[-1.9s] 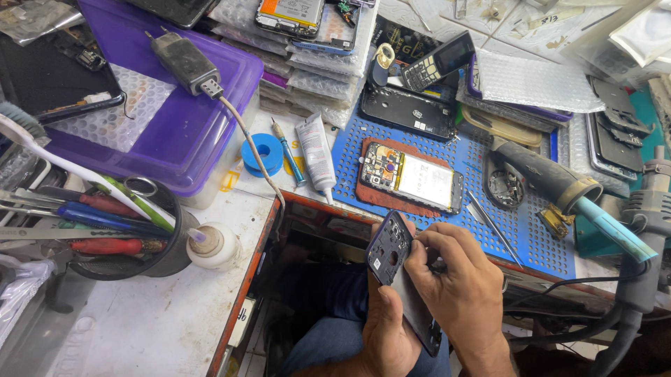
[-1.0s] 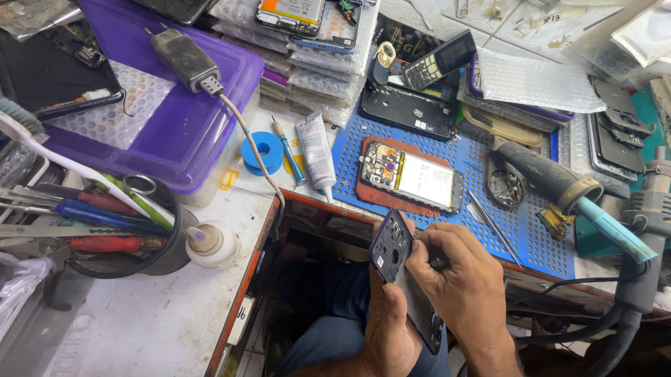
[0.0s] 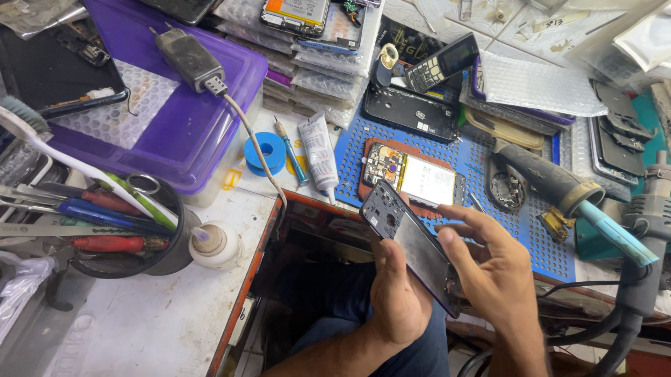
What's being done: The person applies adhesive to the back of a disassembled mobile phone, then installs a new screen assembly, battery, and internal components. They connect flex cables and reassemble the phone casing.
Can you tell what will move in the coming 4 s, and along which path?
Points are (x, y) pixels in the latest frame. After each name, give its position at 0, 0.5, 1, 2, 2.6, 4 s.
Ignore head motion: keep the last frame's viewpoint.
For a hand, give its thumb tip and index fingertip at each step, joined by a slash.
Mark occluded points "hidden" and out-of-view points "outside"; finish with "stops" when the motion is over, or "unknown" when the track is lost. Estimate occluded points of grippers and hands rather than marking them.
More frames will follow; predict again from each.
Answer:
dark phone midframe with silver plate: (411, 247) (429, 218) (433, 207) (438, 185) (422, 177) (418, 175)
left hand: (383, 241)/(404, 201) (396, 232)/(366, 185) (404, 202)/(379, 166) (409, 175)/(410, 152) (408, 170)/(409, 154) (408, 169)/(408, 153)
right hand: (441, 241)/(444, 210) (452, 263)/(463, 207) (455, 252)/(465, 191) (457, 212)/(460, 170) (429, 171)/(424, 158) (427, 172)/(423, 157)

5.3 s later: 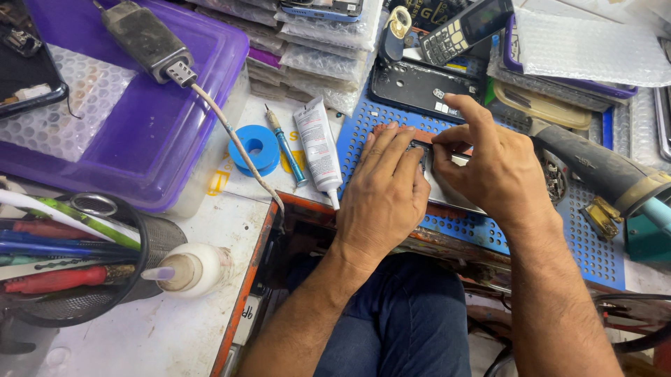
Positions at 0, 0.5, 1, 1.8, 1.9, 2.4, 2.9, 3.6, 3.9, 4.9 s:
right hand: (440, 147)/(455, 95) (436, 142)/(454, 97) (435, 139)/(444, 98) (448, 149)/(450, 126) (448, 151)/(447, 134) (444, 150)/(440, 136) (444, 149)/(438, 133) (431, 146)/(436, 143) (431, 143)/(438, 144) (448, 138)/(449, 128)

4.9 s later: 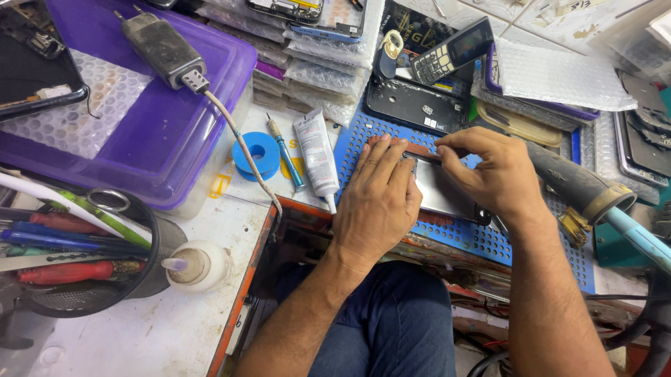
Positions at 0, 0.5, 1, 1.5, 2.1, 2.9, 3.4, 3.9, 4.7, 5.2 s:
dark phone midframe with silver plate: (430, 187) (434, 189) (442, 193) (442, 193) (442, 193) (451, 199) (468, 203) (476, 184) (428, 180) (421, 183)
left hand: (412, 175)/(408, 155) (409, 176)/(411, 154) (415, 184)/(415, 143) (417, 204)/(425, 166) (401, 227)/(393, 183) (413, 233)/(420, 212) (442, 210)/(441, 198) (465, 170)/(455, 149) (409, 135)/(390, 115) (375, 221)/(371, 182)
right hand: (443, 151)/(444, 143) (497, 178)/(504, 157) (428, 317)/(441, 307) (403, 323)/(407, 310) (402, 330)/(406, 318) (417, 340)/(421, 330) (438, 348)/(448, 334) (559, 233)/(608, 191) (453, 239)/(455, 193) (439, 234)/(437, 194)

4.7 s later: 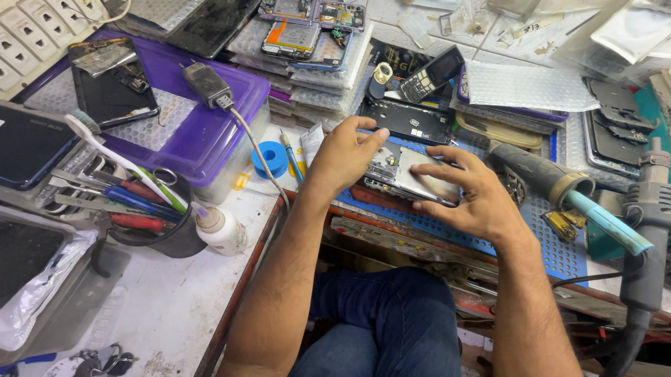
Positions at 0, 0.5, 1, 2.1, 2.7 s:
dark phone midframe with silver plate: (409, 173) (403, 175) (405, 176) (405, 166) (403, 159)
opened phone with exposed battery and board: (398, 191) (398, 191) (398, 191) (407, 176) (406, 168)
left hand: (381, 133)/(369, 121) (352, 195)/(343, 162) (354, 199)/(355, 161) (370, 181)/(370, 149) (367, 171)/(370, 145)
right hand: (419, 211)/(416, 172) (412, 210)/(406, 176) (412, 209)/(403, 179) (433, 193)/(420, 168) (431, 181)/(418, 162)

